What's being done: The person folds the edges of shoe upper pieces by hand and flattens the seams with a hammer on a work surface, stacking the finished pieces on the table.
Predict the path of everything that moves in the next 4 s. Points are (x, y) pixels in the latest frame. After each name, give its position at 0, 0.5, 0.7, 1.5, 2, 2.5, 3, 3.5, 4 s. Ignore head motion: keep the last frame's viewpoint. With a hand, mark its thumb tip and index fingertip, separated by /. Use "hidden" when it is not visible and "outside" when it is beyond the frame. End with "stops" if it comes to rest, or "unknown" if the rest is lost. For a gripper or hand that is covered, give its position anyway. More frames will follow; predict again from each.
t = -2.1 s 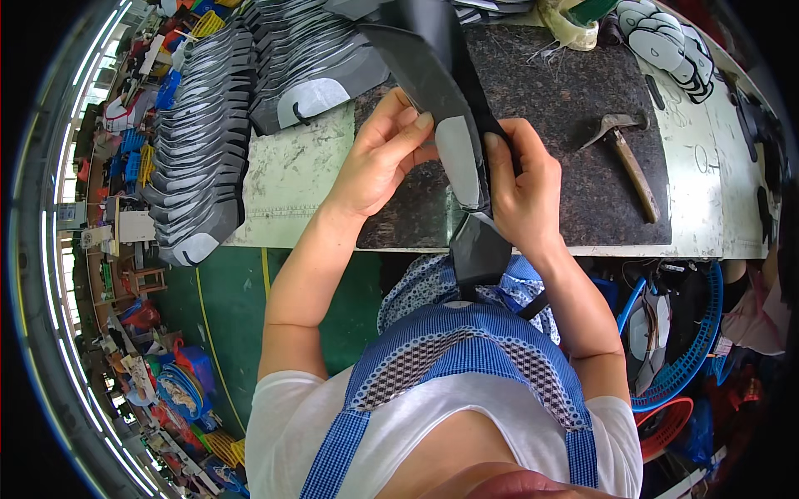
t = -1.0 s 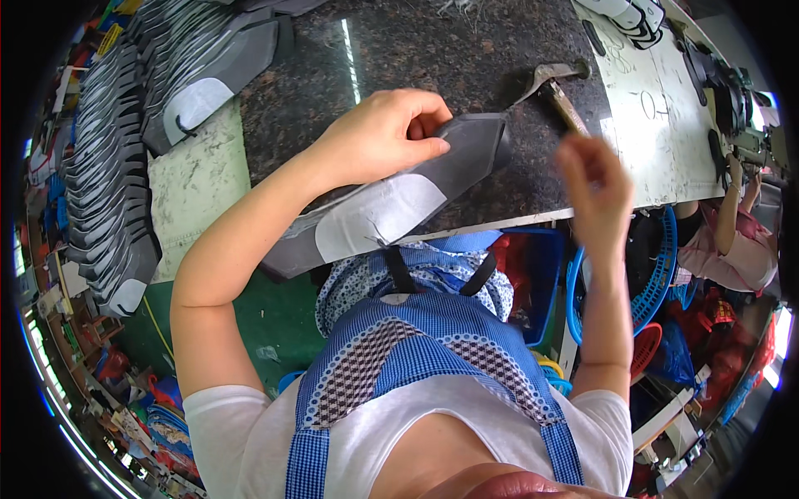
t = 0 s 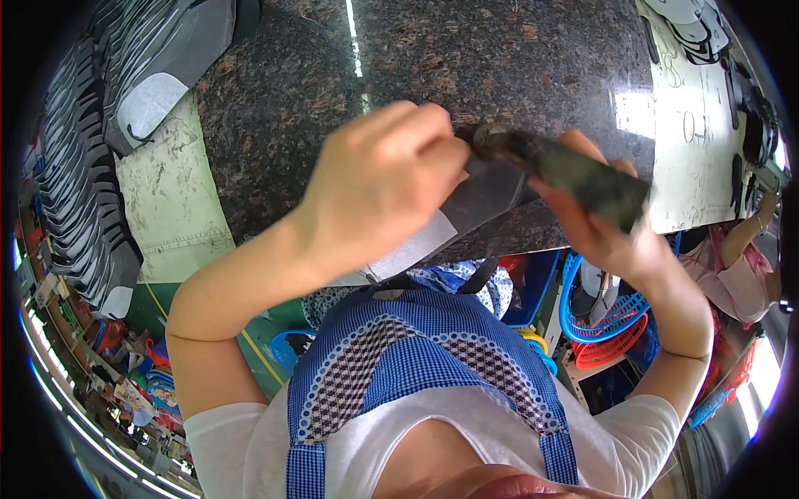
wooden-handled hammer: (568, 177) (561, 191) (569, 131) (545, 185) (528, 207) (566, 71) (493, 125) (442, 257) (419, 261)
gray shoe upper with light patch: (399, 231) (386, 235) (390, 238) (404, 220) (399, 228) (422, 202) (419, 203) (409, 208) (386, 211)
left hand: (443, 177)/(449, 152) (431, 184)/(446, 167) (424, 201)/(433, 174) (413, 172)/(405, 145) (378, 197)/(379, 182) (395, 179)/(393, 169) (379, 199)/(382, 185) (340, 231)/(333, 214) (317, 243)/(308, 227)
right hand: (544, 198)/(535, 175) (538, 195)/(533, 181) (539, 160)/(547, 167) (507, 179)/(530, 188) (483, 210)/(478, 195) (530, 104)/(531, 114) (479, 180)/(493, 189) (435, 257)/(426, 241) (409, 263)/(396, 239)

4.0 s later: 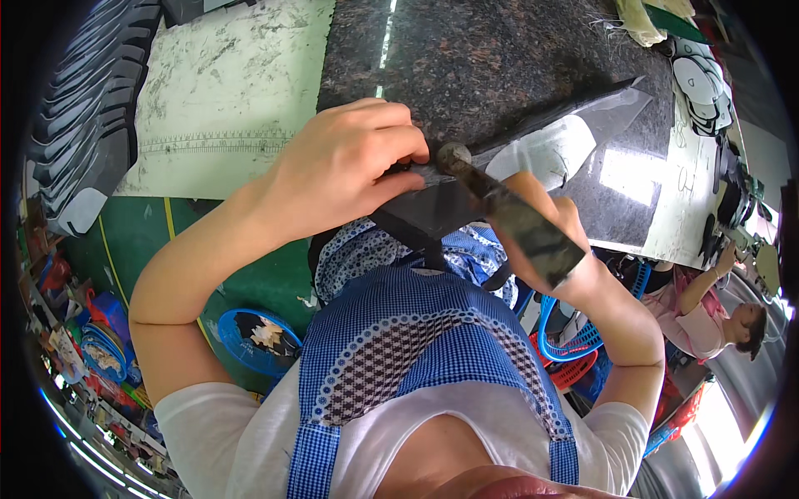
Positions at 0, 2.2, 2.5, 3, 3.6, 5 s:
wooden-handled hammer: (514, 218) (657, 159) (654, 159) outside outside (580, 117)
gray shoe upper with light patch: hidden outside (270, 69) (294, 85) (41, 291) (149, 72)
gray shoe upper with light patch: hidden outside (287, 18) (317, 38) (260, 27) outside
left hand: (409, 179)/(412, 157) outside (262, 75)/(246, 47) (286, 90)/(270, 60) unknown
right hand: (497, 222)/(497, 194) (650, 152)/(642, 160) (646, 151)/(640, 150) (405, 39)/outside outside (623, 212)/(599, 236)

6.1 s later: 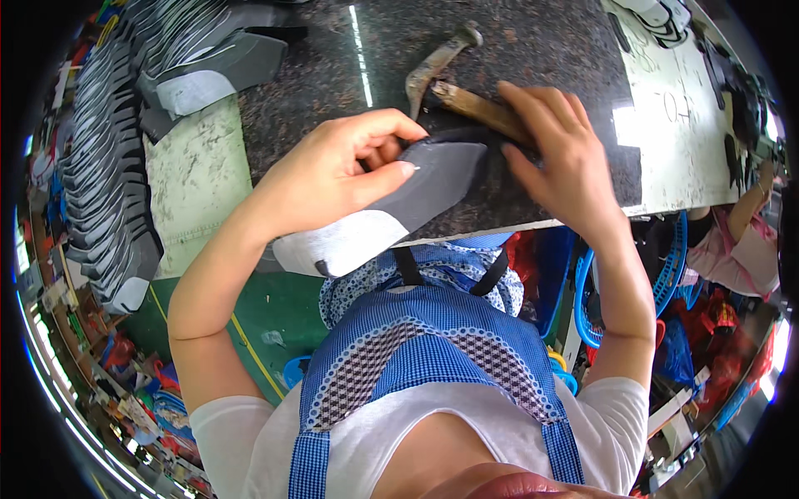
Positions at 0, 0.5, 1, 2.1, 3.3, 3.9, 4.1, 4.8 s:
wooden-handled hammer: (468, 102) (538, 137) (523, 100) (496, 160) (467, 144) (429, 147) (443, 133) (409, 128)
gray shoe upper with light patch: (343, 235) (363, 211) (380, 209) (374, 224) (399, 186) (405, 195) (426, 148) (409, 162)
left hand: (402, 174)/(417, 146) (422, 132)/(427, 106) (423, 145)/(427, 129) (378, 199)/(378, 172) (379, 178)/(379, 154) (357, 203)/(348, 197) (375, 164)/(367, 161) (324, 227)/(329, 192)
right hand: (520, 138)/(510, 87) (539, 173)/(546, 157) (522, 143)/(531, 125) (501, 184)/(496, 168) (479, 153)/(486, 136) (449, 184)/(442, 162) (461, 162)/(475, 153) (433, 170)/(441, 162)

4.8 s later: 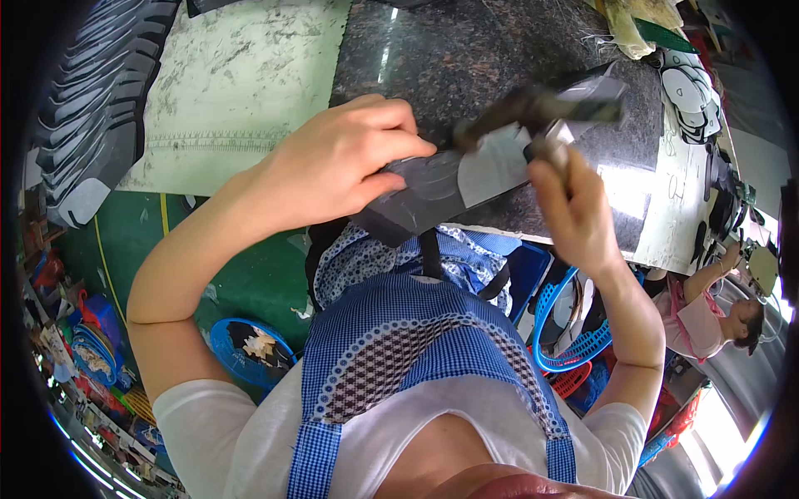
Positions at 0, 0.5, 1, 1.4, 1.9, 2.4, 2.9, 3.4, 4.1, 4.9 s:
wooden-handled hammer: (544, 131) (504, 158) (501, 166) (659, 158) (653, 155) (623, 144) (604, 179) (609, 156) (578, 196) (608, 118)
gray shoe upper with light patch: (512, 156) (509, 155) (510, 148) (576, 99) outside stops
gray shoe upper with light patch: outside outside outside outside outside (402, 230) (424, 169) (435, 181) (437, 187) (467, 167)
left hand: (397, 185)/(424, 150) (388, 183)/(379, 160) (388, 188)/(384, 174) (552, 136)/(592, 87) unknown
right hand: (533, 173)/(536, 168) (494, 200)/(501, 194) (492, 188)/(511, 189) (644, 157)/(629, 166) (640, 160)/(621, 164) (640, 178)/(598, 150) (592, 202)/(602, 202) (598, 176)/(610, 182) (574, 202)/(572, 189) (586, 143)/(589, 143)

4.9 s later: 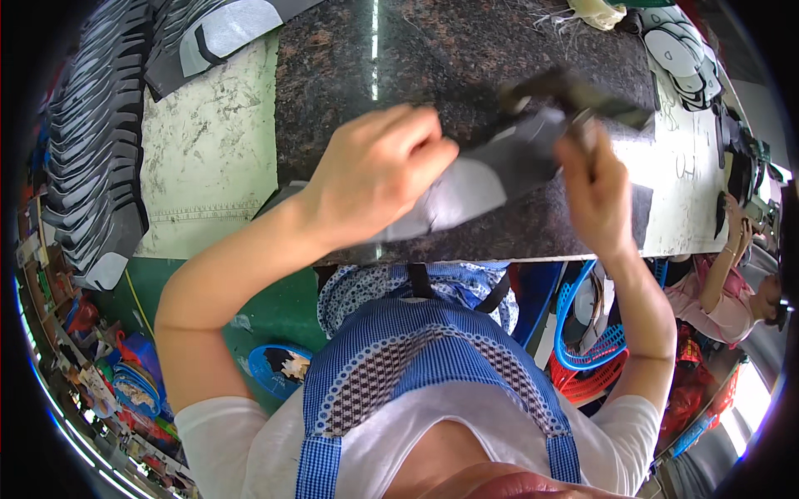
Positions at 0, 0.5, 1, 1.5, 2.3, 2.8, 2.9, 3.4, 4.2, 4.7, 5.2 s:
wooden-handled hammer: (579, 115) (544, 164) (519, 194) (566, 106) (505, 170) (474, 204) (434, 252) (654, 149) (635, 139) (634, 133) (630, 119)
gray shoe upper with light patch: (431, 200) (451, 189) (450, 190) (490, 173) (472, 179) (473, 170) (474, 168) (547, 61) outside stops
gray shoe upper with light patch: (228, 30) (228, 30) (228, 30) (228, 30) (228, 30) (228, 30) (228, 30) (228, 30) (228, 30) (226, 63) (199, 155)
stack of gray shoe uppers: outside outside outside outside outside outside outside outside outside outside (162, 115)
left hand: (432, 165)/(440, 153) (421, 175)/(436, 162) (386, 197)/(389, 182) (410, 203)/(423, 171) (359, 223)/(354, 203) (359, 231)/(347, 223) (353, 225)/(345, 219) (484, 114)/(547, 32) unknown
right hand: (557, 150)/(562, 148) (537, 176)/(540, 162) (493, 203)/(508, 195) (546, 151)/(551, 146) (477, 205)/(476, 202) (445, 237)/(456, 212) (452, 245)/(450, 225) (633, 152)/(619, 165) (615, 148)/(606, 157) (611, 141)/(606, 146) (607, 127)/(601, 131)

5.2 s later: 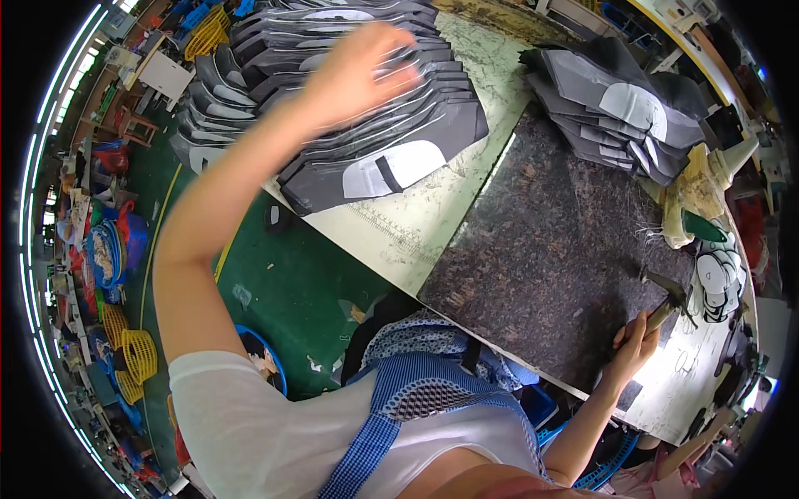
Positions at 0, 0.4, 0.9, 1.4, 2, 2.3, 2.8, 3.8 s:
wooden-handled hammer: (662, 312) (657, 309) (657, 313) (656, 314) (440, 178) (520, 199) (632, 355) (621, 350)
gray shoe upper with light patch: (392, 170) (374, 185) (383, 191) (209, 171) (102, 204) (309, 273) (500, 338) (518, 340)
left hand: (416, 75)/(409, 39) (379, 207)/(382, 158) (372, 289)/(361, 273) (181, 178)/(189, 171) (92, 206)/(99, 181) (293, 240)/(306, 171) (574, 333)/(567, 324) (557, 324)/(572, 318)
right hand: (644, 313)/(639, 315) (639, 312)/(636, 313) (639, 313)/(636, 314) (635, 317)/(634, 319) (424, 220)/(444, 209) (537, 229)/(490, 217) (600, 362)/(606, 360) (596, 363)/(599, 352)

